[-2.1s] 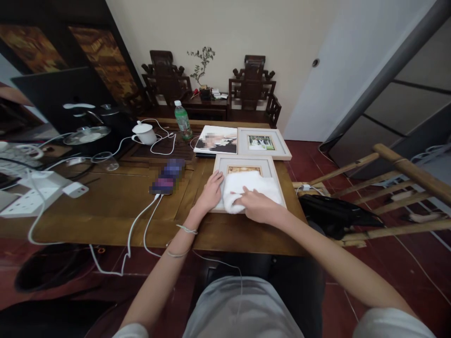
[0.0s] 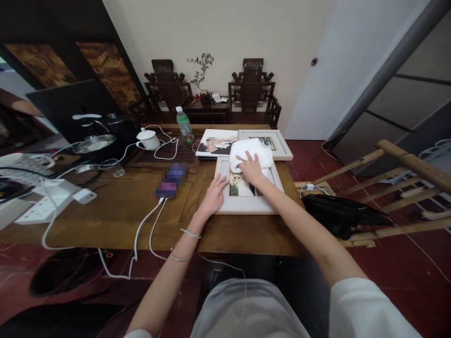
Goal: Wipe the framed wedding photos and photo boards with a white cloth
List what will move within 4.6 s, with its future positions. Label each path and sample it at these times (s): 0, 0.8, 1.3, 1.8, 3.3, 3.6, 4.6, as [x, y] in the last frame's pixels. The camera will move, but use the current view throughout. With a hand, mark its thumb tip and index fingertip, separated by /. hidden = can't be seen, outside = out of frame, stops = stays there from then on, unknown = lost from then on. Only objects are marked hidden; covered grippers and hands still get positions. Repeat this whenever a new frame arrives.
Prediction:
folded white cloth: [251, 155] [292, 187] [284, 166] [286, 196] [243, 197] [243, 181] [272, 157]
left hand: [220, 192]/[231, 182] [220, 191]/[229, 181] [219, 190]/[228, 180] [219, 190]/[228, 179] [221, 180]/[225, 174] [222, 180]/[224, 172] [219, 188]/[230, 180]
right hand: [244, 168]/[237, 168] [292, 203]/[277, 205] [279, 180]/[269, 179] [280, 215]/[266, 213] [240, 218]/[226, 219] [231, 199]/[225, 197] [268, 166]/[259, 162]

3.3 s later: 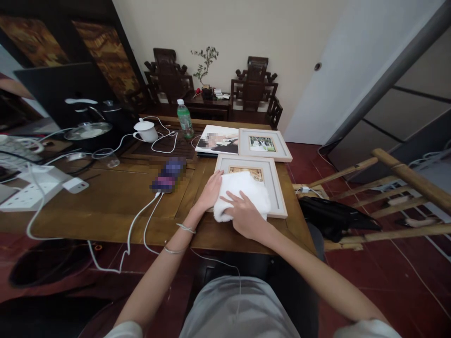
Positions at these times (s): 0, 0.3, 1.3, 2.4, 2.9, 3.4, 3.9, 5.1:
folded white cloth: [242, 195] [242, 179] [272, 157] [264, 162] [270, 203] [264, 163] [265, 193] [255, 200]
right hand: [237, 216]/[223, 217] [229, 197]/[223, 194] [268, 166]/[259, 162] [260, 172]/[250, 170] [269, 221]/[251, 217] [260, 178]/[248, 172] [265, 212]/[246, 210] [255, 218]/[235, 219]

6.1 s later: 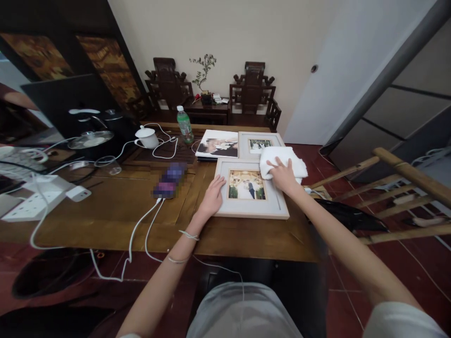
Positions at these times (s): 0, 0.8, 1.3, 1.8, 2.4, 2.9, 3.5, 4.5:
folded white cloth: [282, 163] [283, 166] [294, 199] [278, 174] [266, 175] [266, 192] [266, 175] [264, 165]
right hand: [277, 175]/[267, 174] [280, 177]/[268, 175] [297, 219]/[280, 219] [274, 188]/[261, 182] [261, 189]/[251, 187] [268, 210]/[248, 207] [265, 191]/[251, 189] [260, 181]/[248, 177]

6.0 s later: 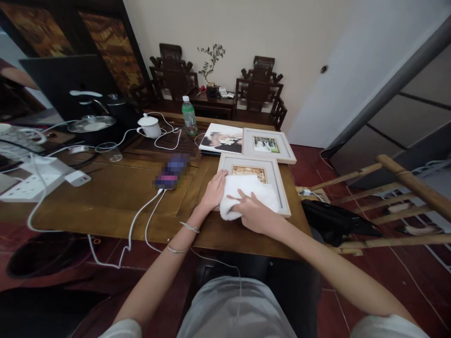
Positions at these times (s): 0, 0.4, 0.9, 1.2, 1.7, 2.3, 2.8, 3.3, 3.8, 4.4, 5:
folded white cloth: [248, 196] [246, 162] [273, 157] [290, 170] [294, 188] [299, 200] [255, 196] [300, 199] [253, 198] [245, 152] [267, 158]
left hand: [224, 177]/[229, 173] [225, 183]/[227, 170] [222, 184]/[231, 179] [221, 184]/[230, 177] [221, 185]/[231, 177] [221, 185]/[231, 177] [220, 185]/[230, 176] [221, 185]/[230, 177] [223, 178]/[228, 172] [225, 184]/[231, 176] [220, 188]/[233, 178]
right hand: [249, 215]/[228, 213] [239, 175]/[231, 173] [265, 166]/[257, 162] [281, 180]/[274, 181] [293, 205]/[279, 203] [298, 217]/[282, 214] [247, 212]/[236, 211] [302, 219]/[284, 221] [250, 217]/[234, 219] [242, 161]/[231, 155] [258, 168]/[251, 165]

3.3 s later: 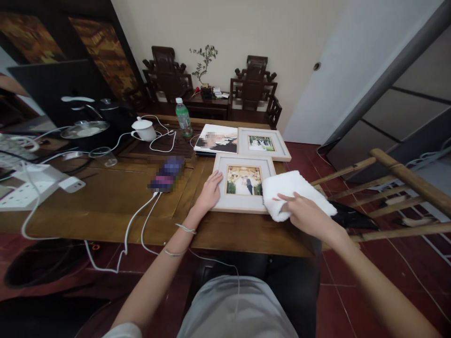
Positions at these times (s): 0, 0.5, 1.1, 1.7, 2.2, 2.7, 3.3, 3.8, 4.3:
folded white cloth: [295, 195] [248, 197] [240, 151] [262, 157] [287, 190] [275, 185] [267, 165] [259, 193] [262, 157]
right hand: [297, 215]/[280, 218] [246, 216]/[231, 218] [237, 160]/[226, 155] [253, 167]/[247, 164] [286, 206]/[271, 206] [278, 193]/[263, 184] [266, 182]/[254, 179] [264, 212]/[242, 209] [258, 173]/[248, 169]

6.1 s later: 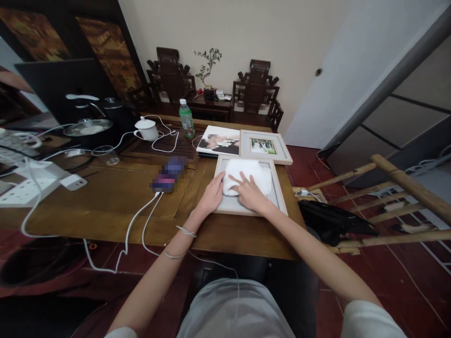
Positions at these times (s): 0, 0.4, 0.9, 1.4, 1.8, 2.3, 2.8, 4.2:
folded white cloth: [247, 177] [265, 160] [263, 204] [252, 158] [250, 157] [286, 178] [285, 176] [260, 198]
right hand: [243, 195]/[228, 190] [260, 174]/[250, 170] [266, 223]/[243, 221] [246, 173]/[235, 169] [246, 169]/[238, 167] [284, 192]/[274, 192] [282, 189]/[271, 187] [252, 213]/[243, 213]

